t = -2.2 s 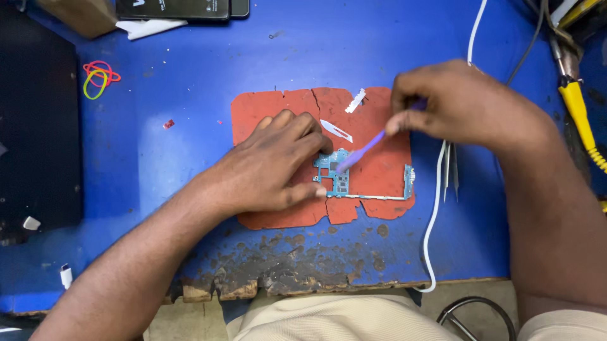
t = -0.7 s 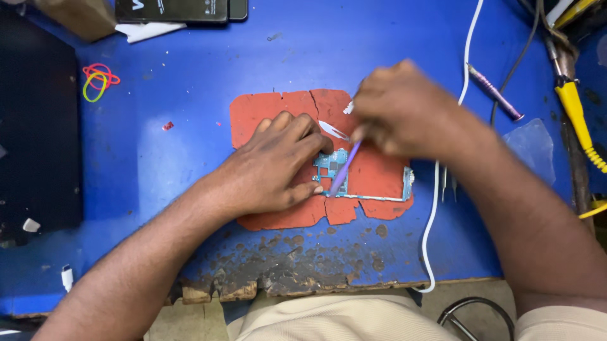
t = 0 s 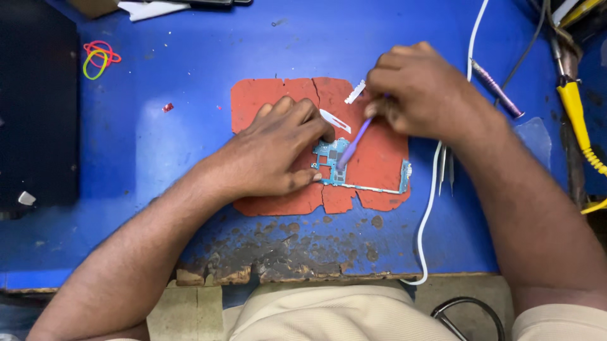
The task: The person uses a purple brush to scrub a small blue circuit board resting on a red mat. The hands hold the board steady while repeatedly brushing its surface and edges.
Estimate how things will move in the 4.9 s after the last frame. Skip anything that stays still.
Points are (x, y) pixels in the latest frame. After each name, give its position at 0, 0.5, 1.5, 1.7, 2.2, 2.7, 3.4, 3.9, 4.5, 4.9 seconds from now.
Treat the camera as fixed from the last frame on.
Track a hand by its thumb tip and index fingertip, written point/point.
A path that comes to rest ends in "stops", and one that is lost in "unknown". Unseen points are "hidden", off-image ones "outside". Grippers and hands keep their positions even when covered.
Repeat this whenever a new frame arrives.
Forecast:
purple toothbrush: (368, 121) (357, 128) (353, 140) (370, 122) (363, 129) (357, 129) (368, 125) (390, 108) (294, 100) (285, 128)
left hand: (313, 177)/(327, 137) (312, 174)/(325, 136) (315, 178)/(324, 134) (309, 175)/(327, 131) (313, 174)/(328, 131) (310, 173)/(328, 132) (311, 172)/(329, 131) (314, 172)/(333, 119) (284, 113)/(276, 94) (281, 139)/(295, 135)
right hand: (360, 118)/(368, 103) (364, 120)/(375, 107) (362, 136)/(370, 123) (372, 117)/(375, 103) (366, 134)/(373, 121) (368, 121)/(381, 99) (374, 129)/(390, 108) (399, 107)/(411, 84) (370, 154)/(367, 128) (375, 138)/(366, 125)

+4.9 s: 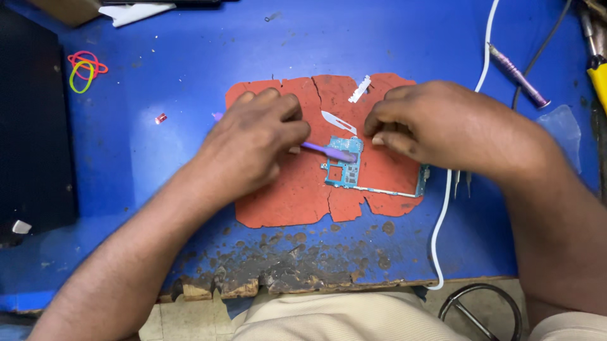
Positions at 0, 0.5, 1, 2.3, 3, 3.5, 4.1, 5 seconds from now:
purple toothbrush: (286, 138) (284, 142) (275, 119) (305, 150) (288, 129) (290, 137) (288, 140) (292, 145)
small blue circuit board: (344, 164) (345, 173) (347, 171) (343, 176) (344, 175) (342, 175) (325, 168) (326, 169)
left hand: (282, 150)/(297, 146) (286, 155)/(290, 148) (288, 139)/(305, 132) (294, 166)/(316, 157) (284, 150)/(308, 145) (278, 162)/(306, 150) (277, 169)/(304, 150) (277, 171)/(304, 156)
right hand: (384, 144)/(373, 130) (366, 150)/(351, 142) (377, 146)/(363, 136) (409, 142)/(406, 126) (417, 178)/(405, 143) (378, 199)/(374, 184) (368, 179)/(363, 168) (381, 176)/(375, 157)

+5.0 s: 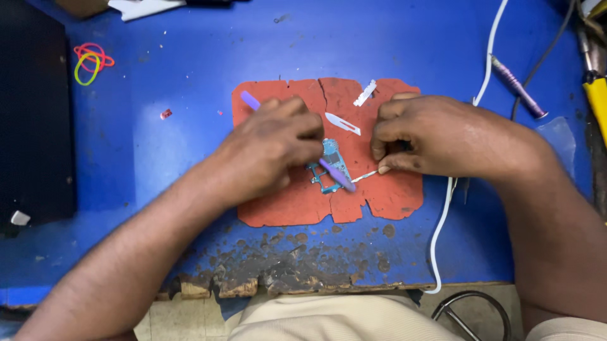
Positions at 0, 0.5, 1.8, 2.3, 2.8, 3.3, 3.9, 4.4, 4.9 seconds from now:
purple toothbrush: (299, 142) (276, 112) (277, 117) (297, 138) (281, 116) (279, 116) (277, 111) (296, 132) (269, 106)
left hand: (282, 167)/(310, 153) (276, 138)/(300, 133) (276, 144)/(298, 141) (285, 163)/(308, 151) (274, 139)/(299, 138) (277, 141)/(300, 139) (273, 138)/(294, 134) (286, 149)/(302, 142) (271, 132)/(291, 130)
right hand: (386, 176)/(381, 157) (384, 174)/(382, 144) stops

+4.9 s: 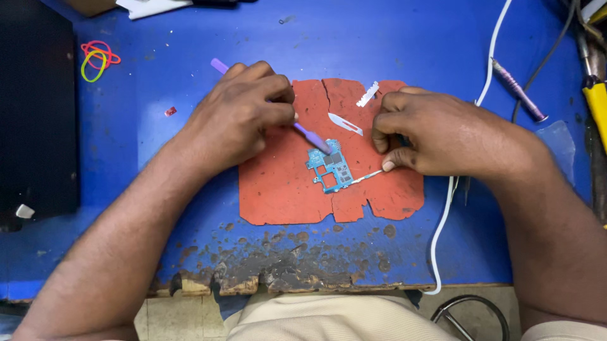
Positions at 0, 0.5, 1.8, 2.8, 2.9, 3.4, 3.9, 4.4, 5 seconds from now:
purple toothbrush: (272, 107) (301, 137) (305, 141) (284, 121) (275, 109) (295, 133) (304, 139) (296, 133) (297, 134)
left hand: (274, 133)/(294, 131) (287, 152)/(307, 149) (283, 163)/(311, 151) (279, 143)/(300, 139) (280, 140)/(299, 138) (289, 148)/(308, 145) (290, 160)/(309, 150) (289, 149)/(312, 144) (288, 152)/(310, 147)
right hand: (385, 173)/(385, 149) (384, 170)/(387, 147) (386, 170)/(386, 147) (381, 164)/(385, 147) (383, 160)/(386, 145) (383, 156)/(386, 143) (384, 156)/(388, 142) (389, 144)/(392, 128) (521, 13)/outside

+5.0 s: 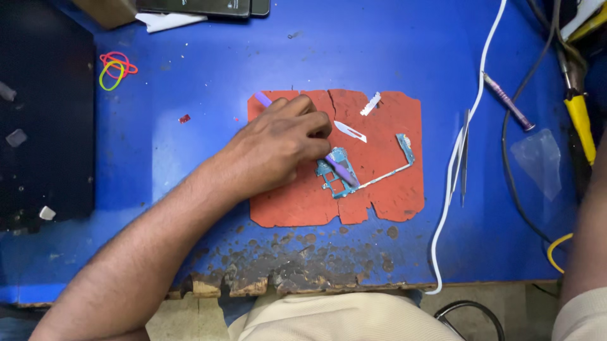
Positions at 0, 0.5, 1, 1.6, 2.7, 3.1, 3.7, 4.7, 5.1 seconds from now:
purple toothbrush: (307, 140) (307, 140) (314, 147) (318, 149) (294, 123) (302, 128) (298, 122) (302, 125) (316, 140)
left hand: (299, 157)/(320, 152) (310, 160)/(323, 152) (310, 157)/(327, 154) (312, 160)/(319, 159) (290, 144)/(310, 142) (307, 152)/(321, 151) (302, 143)/(322, 143) (309, 146)/(320, 145) (299, 165)/(324, 151)
right hand: (509, 32)/(513, 20) (495, 33)/(497, 19) (487, 42)/(486, 27) (477, 46)/(469, 23) (394, 186)/(386, 166) (388, 192)/(377, 178) (392, 187)/(385, 179) (399, 181)/(391, 167) (399, 181)/(390, 169)

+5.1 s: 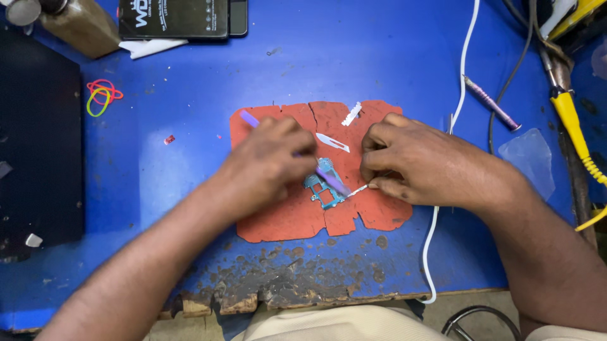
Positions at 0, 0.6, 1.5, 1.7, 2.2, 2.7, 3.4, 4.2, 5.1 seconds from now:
purple toothbrush: (295, 153) (279, 137) (275, 134) (293, 152) (287, 148) (287, 147) (277, 136) (291, 152) (279, 139)
left hand: (280, 179)/(303, 164) (282, 162)/(301, 156) (280, 156)/(295, 153) (282, 173)/(303, 161) (284, 167)/(299, 164) (287, 163)/(300, 160) (277, 158)/(298, 154) (276, 174)/(300, 161) (280, 163)/(300, 157)

